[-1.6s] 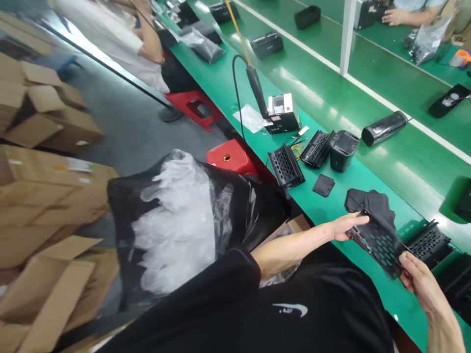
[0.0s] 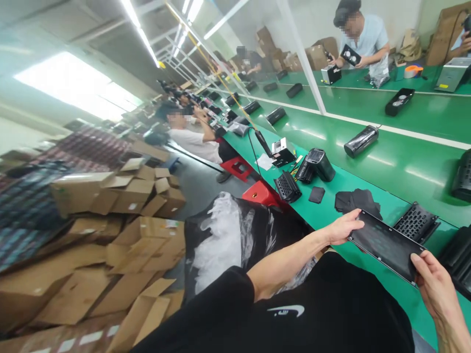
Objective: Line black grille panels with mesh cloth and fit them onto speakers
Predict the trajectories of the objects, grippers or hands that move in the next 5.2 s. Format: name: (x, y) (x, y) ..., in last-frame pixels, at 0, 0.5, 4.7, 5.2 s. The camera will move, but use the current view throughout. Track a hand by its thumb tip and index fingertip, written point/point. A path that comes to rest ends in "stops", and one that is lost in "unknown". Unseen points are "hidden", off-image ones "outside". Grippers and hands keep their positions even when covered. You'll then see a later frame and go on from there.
black perforated grille panel: (386, 246) (373, 246) (380, 226) (382, 219)
black mesh cloth: (386, 245) (373, 245) hidden hidden
left hand: (368, 227)/(369, 218) (359, 221)/(367, 215) (375, 218)/(406, 218) (386, 216)/(413, 216)
right hand: (409, 255)/(417, 264) (395, 257)/(401, 269) unknown

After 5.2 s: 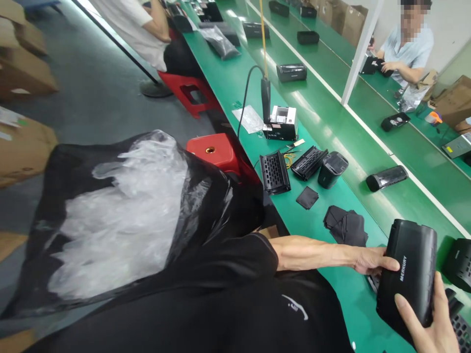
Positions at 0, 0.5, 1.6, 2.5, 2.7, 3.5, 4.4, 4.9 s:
black perforated grille panel: (384, 270) (413, 295) (395, 295) (389, 307) (396, 299) (372, 307) (366, 287) (443, 233)
black speaker body: (409, 277) (434, 297) (406, 291) (392, 291) (398, 282) (379, 298) (365, 287) (438, 235)
left hand: (396, 274)/(408, 274) (405, 262)/(410, 231) (382, 282)/(399, 238) (368, 261)/(377, 236) (367, 249)/(375, 225) (362, 268)/(367, 242) (363, 250)/(362, 234) (361, 227)/(356, 228)
right hand: (400, 296)/(440, 279) (410, 305)/(453, 313) (386, 298)/(423, 278) (392, 329)/(413, 308) (397, 336)/(418, 304) (384, 324)/(392, 310) (370, 315)/(372, 305) (444, 246)/(431, 243)

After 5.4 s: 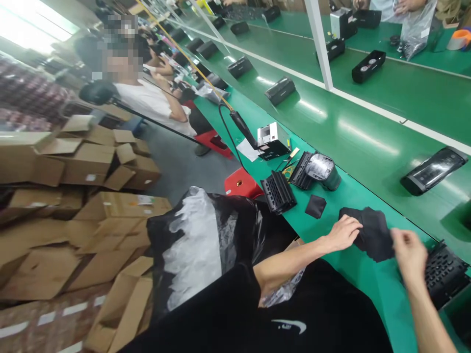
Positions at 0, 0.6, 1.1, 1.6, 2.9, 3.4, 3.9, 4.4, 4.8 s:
black perforated grille panel: (443, 274) (443, 274) (443, 274) (443, 274) (399, 291) (398, 301) stops
black mesh cloth: (374, 232) (377, 235) (402, 281) (410, 299) (399, 291) (400, 304) stops
left hand: (358, 232)/(363, 229) (363, 238)/(369, 232) (409, 254)/(409, 251) (438, 254)/(441, 249) (392, 259)/(388, 253) (385, 273)/(384, 259) (385, 271)/(384, 259) (386, 270)/(385, 259) (385, 281)/(388, 261)
right hand: (392, 229)/(392, 232) (391, 237)/(389, 241) (425, 288)/(403, 275) (417, 298)/(410, 295) (417, 319)/(424, 327) (427, 332)/(427, 338) (430, 335)/(429, 339) stops

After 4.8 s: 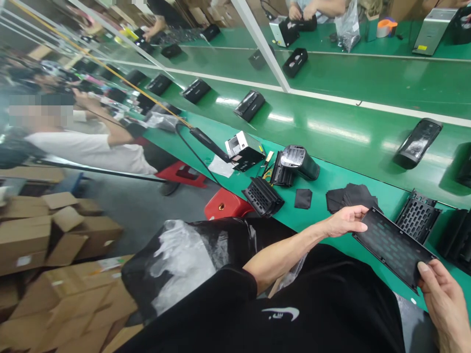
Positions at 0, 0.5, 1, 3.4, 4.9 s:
black perforated grille panel: (392, 248) (393, 249) (394, 243) (386, 189) (402, 244)
black speaker body: (417, 143) (417, 143) (417, 143) (402, 174) (406, 227)
left hand: (370, 230)/(372, 218) (369, 227)/(372, 218) (366, 217)/(371, 212) (373, 182)/(397, 173) (366, 203)/(362, 181)
right hand: (419, 264)/(422, 268) (418, 267)/(424, 271) (419, 261)/(425, 265) (381, 195)/(420, 147) (447, 237)/(444, 207)

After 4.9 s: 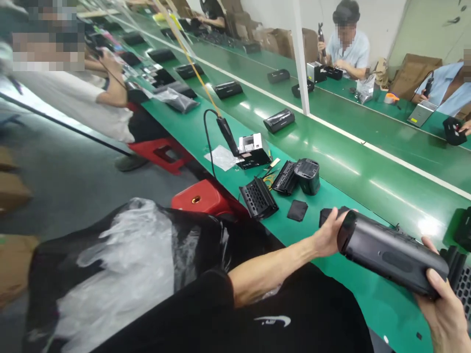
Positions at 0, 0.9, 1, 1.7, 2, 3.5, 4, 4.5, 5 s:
black perforated grille panel: (386, 271) (377, 265) (377, 256) (409, 187) (419, 197) stops
black speaker body: (392, 254) (384, 251) (381, 244) (405, 189) (416, 198) stops
black perforated grille panel: (400, 247) (400, 247) (400, 247) (400, 247) (400, 247) (400, 247) (384, 260) (386, 262) (381, 272)
black mesh cloth: hidden hidden hidden hidden (350, 234) (377, 270) (381, 260) (384, 262) (381, 272)
left hand: (364, 223)/(359, 206) (362, 229)/(364, 211) (360, 222)/(362, 208) (374, 186)/(369, 175) (347, 227)/(343, 225) (393, 256)/(391, 256) (395, 248)/(398, 245) (396, 247)/(390, 239) (379, 249)/(374, 244)
right hand: (426, 263)/(423, 241) (403, 270)/(416, 256) unknown

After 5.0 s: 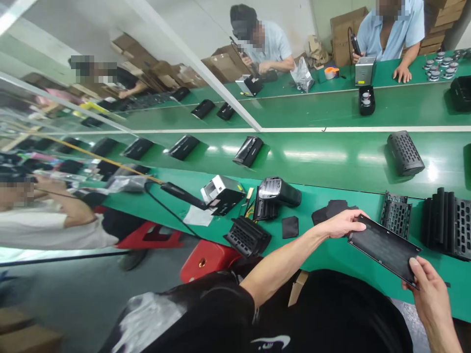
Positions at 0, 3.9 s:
black perforated grille panel: (383, 248) (330, 228)
black mesh cloth: (383, 247) (330, 227)
left hand: (370, 229)/(369, 223) (304, 217)/(349, 206)

